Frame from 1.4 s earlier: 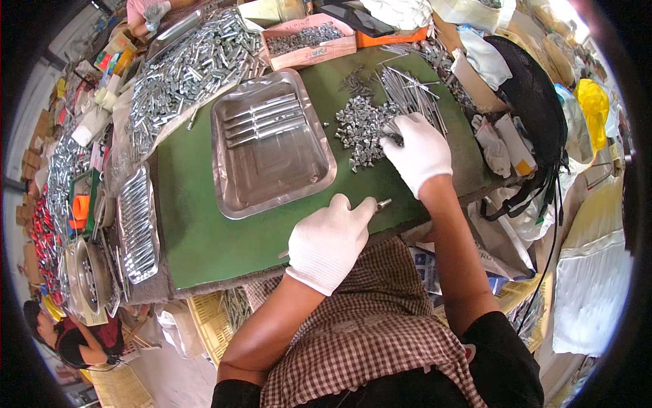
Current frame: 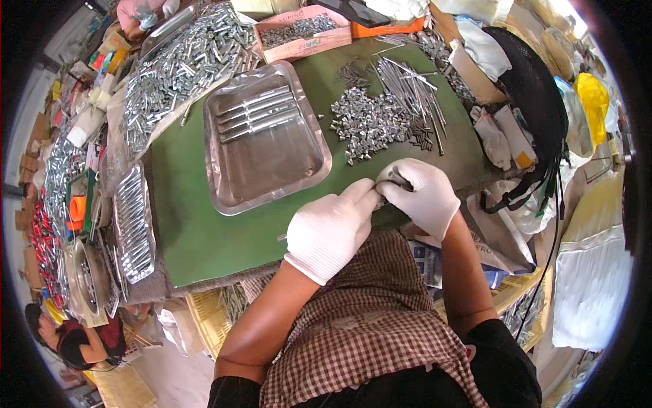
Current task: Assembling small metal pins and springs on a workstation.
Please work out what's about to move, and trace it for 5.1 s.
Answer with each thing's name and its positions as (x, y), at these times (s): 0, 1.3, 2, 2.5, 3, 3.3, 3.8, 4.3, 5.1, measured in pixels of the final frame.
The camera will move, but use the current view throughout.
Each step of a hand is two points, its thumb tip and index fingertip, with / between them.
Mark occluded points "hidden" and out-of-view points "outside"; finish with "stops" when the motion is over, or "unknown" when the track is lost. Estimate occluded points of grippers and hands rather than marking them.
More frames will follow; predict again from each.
silver pen-shaped metal tool: (377, 203) (378, 202) (376, 205) (375, 209) (382, 199) (381, 202) (299, 246) (295, 252) hidden
small dark metal driver tool: (401, 183) (397, 152) (404, 205) (403, 200) (414, 174) (423, 165) (427, 167) (420, 173) (408, 170)
left hand: (366, 213)/(371, 202) (359, 217)/(365, 203) (360, 217)/(364, 202) (365, 221)/(372, 198) (364, 219)/(370, 196) (357, 219)/(365, 201) (369, 210)/(360, 204) (372, 215)/(364, 193) (239, 330)/(233, 321)
right hand: (381, 189)/(383, 183) (385, 155)/(387, 145) (389, 208)/(388, 201) (386, 206)/(390, 200) (392, 180)/(395, 172) (437, 137)/(420, 179) (437, 145)/(421, 189) (427, 145)/(415, 186) (417, 146)/(402, 172)

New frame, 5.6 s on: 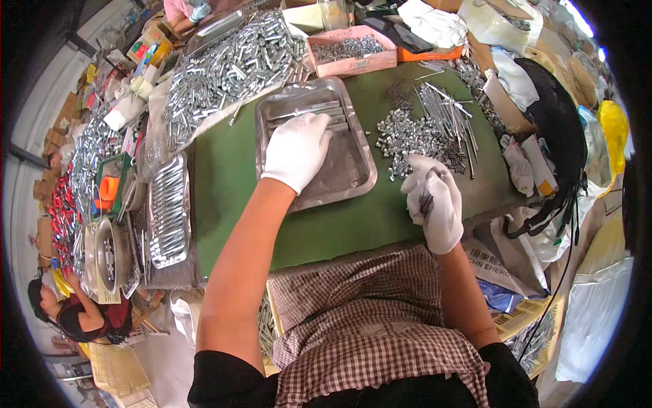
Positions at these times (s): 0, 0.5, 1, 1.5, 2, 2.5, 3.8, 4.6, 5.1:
silver pen-shaped metal tool: (334, 128) (368, 155) (402, 211) (403, 210) (416, 212) (412, 213) (412, 215) (416, 217) (324, 250)
small dark metal driver tool: (426, 203) (437, 200) (434, 203) (440, 204) (441, 156) (433, 208) (436, 213) (433, 214) (456, 182)
left hand: (326, 134)/(323, 125) (355, 170)/(353, 155) (380, 223)/(395, 205) (386, 218)/(399, 204) (394, 224)/(403, 213) (399, 224)/(402, 210) (398, 224)/(403, 211) (399, 226)/(407, 208) (398, 225)/(408, 207)
right hand: (434, 170)/(412, 162) (431, 198)/(412, 188) (414, 206)/(412, 211) (420, 209)/(417, 201) (433, 155)/(441, 152) (418, 216)/(424, 206) (427, 214)/(424, 207) (425, 218)/(424, 210) (468, 160)/(456, 195)

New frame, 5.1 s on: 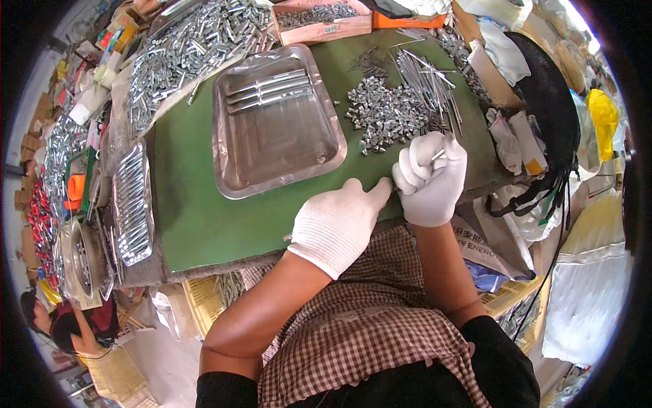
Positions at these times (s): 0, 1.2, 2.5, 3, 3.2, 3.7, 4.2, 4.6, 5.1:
silver pen-shaped metal tool: (270, 101) (270, 101) (380, 194) (387, 195) (384, 194) (385, 194) (384, 195) (383, 197) (388, 193)
small dark metal driver tool: (436, 157) (405, 163) (426, 174) (408, 109) (416, 147) (426, 160) (420, 161) (401, 197) (413, 185)
left hand: (371, 205)/(380, 185) (231, 182)/(234, 161) (352, 208)/(367, 193) (361, 208)/(373, 193) (362, 210)/(370, 194) (363, 211)/(370, 195) (363, 210)/(369, 195) (363, 211)/(368, 194) (356, 215)/(373, 189)
right hand: (449, 133)/(436, 172) (415, 139)/(394, 125) (402, 170)/(402, 170) (403, 113)/(407, 112) (403, 154)/(410, 146) (408, 161)/(409, 154) (406, 164)/(406, 158) (391, 200)/(390, 190) (388, 201)/(396, 189)

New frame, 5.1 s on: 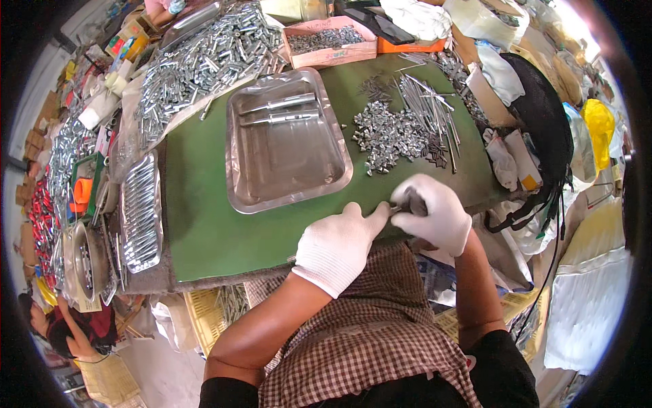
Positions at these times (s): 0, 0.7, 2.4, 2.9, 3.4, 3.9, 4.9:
silver pen-shaped metal tool: (392, 210) (309, 248) hidden hidden hidden hidden hidden
silver pen-shaped metal tool: (279, 119) (279, 119) (378, 196) (385, 206) (389, 210) stops
small dark metal driver tool: (416, 203) (432, 197) (410, 185) (411, 192) (407, 143) (410, 142) (410, 155)
left hand: (362, 232)/(378, 207) (381, 223)/(374, 218) (365, 211)/(363, 190) (365, 218)/(377, 204) (365, 222)/(374, 208) (370, 224)/(376, 209) (370, 224)/(373, 210)
right hand: (392, 218)/(399, 206) (445, 168)/(427, 209) (403, 186)/(384, 185) (401, 193)/(399, 207) (402, 150)/(403, 144) (406, 148)/(408, 140) (399, 159)/(404, 154)

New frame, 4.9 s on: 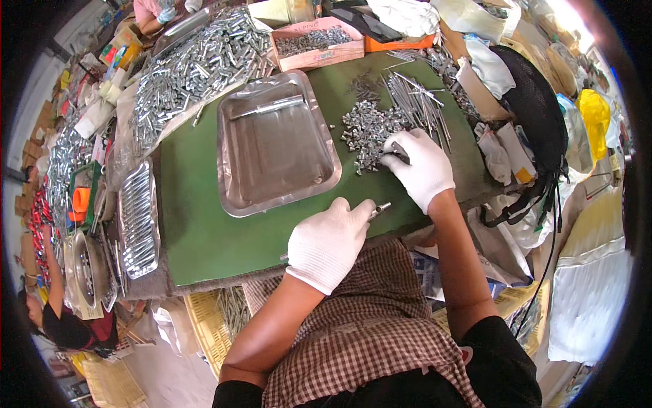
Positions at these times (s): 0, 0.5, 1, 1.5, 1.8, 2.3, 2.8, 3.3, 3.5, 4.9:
silver pen-shaped metal tool: (376, 211) (377, 212) (379, 212) (378, 214) (381, 216) (383, 208) (285, 256) (284, 250) (212, 315) hidden
silver pen-shaped metal tool: (267, 108) (267, 108) (267, 108) (267, 108) (267, 108) (267, 108) (267, 108) (267, 108) (267, 108) (371, 205)
small dark metal driver tool: (399, 154) (404, 208) (404, 207) (405, 206) (402, 210) (407, 198) (409, 196) (423, 178) (421, 173) (397, 194)
left hand: (361, 224)/(364, 210) (364, 225)/(365, 211) (364, 225)/(368, 211) (365, 226)/(370, 209) (367, 230)/(371, 208) (361, 226)/(368, 206) (365, 224)/(371, 208) (284, 262)/(271, 259) (222, 325)/(217, 321) (353, 221)/(350, 206)
right hand: (388, 159)/(393, 153) (390, 213)/(390, 206) (390, 211)/(391, 205) (389, 214)/(390, 209) (391, 214)/(391, 210) (389, 209)/(390, 189) (416, 166)/(402, 202) (445, 153)/(423, 175) (435, 145)/(421, 175) (392, 195)/(372, 196)

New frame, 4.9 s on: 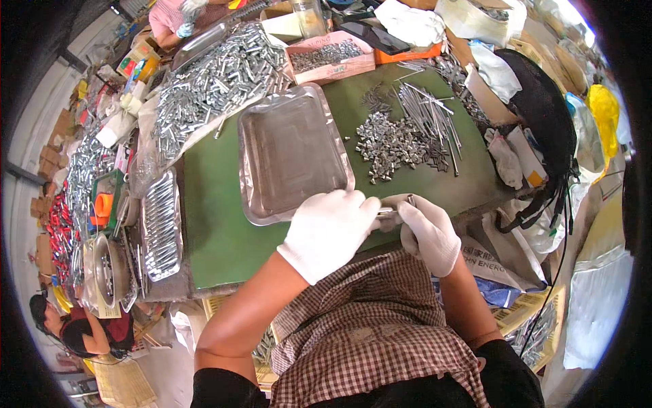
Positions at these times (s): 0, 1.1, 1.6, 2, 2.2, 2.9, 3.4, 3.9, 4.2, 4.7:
silver pen-shaped metal tool: (385, 212) (395, 218) (394, 217) (397, 221) (398, 222) (398, 223) (401, 219) (324, 253) (325, 236) (243, 347)
small dark metal driver tool: (410, 201) (405, 156) (418, 208) (433, 179) (425, 169) (411, 223) (440, 186) (438, 197) (438, 183) (454, 168)
left hand: (368, 228)/(365, 213) (374, 232)/(383, 216) (376, 234)/(383, 217) (379, 236)/(385, 224) (379, 236)/(386, 224) (379, 236)/(387, 219) (379, 236)/(391, 216) (387, 230)/(385, 227) (313, 252)/(305, 246) (259, 348)/(258, 346)
right hand: (404, 202)/(386, 204) (401, 158)/(401, 152) (404, 214)/(402, 206) (422, 179)/(419, 172) (422, 168)/(417, 162) (406, 225)/(409, 219) (457, 161)/(431, 193) (448, 171)/(432, 214) (453, 156)/(435, 179) (459, 139)/(445, 162)

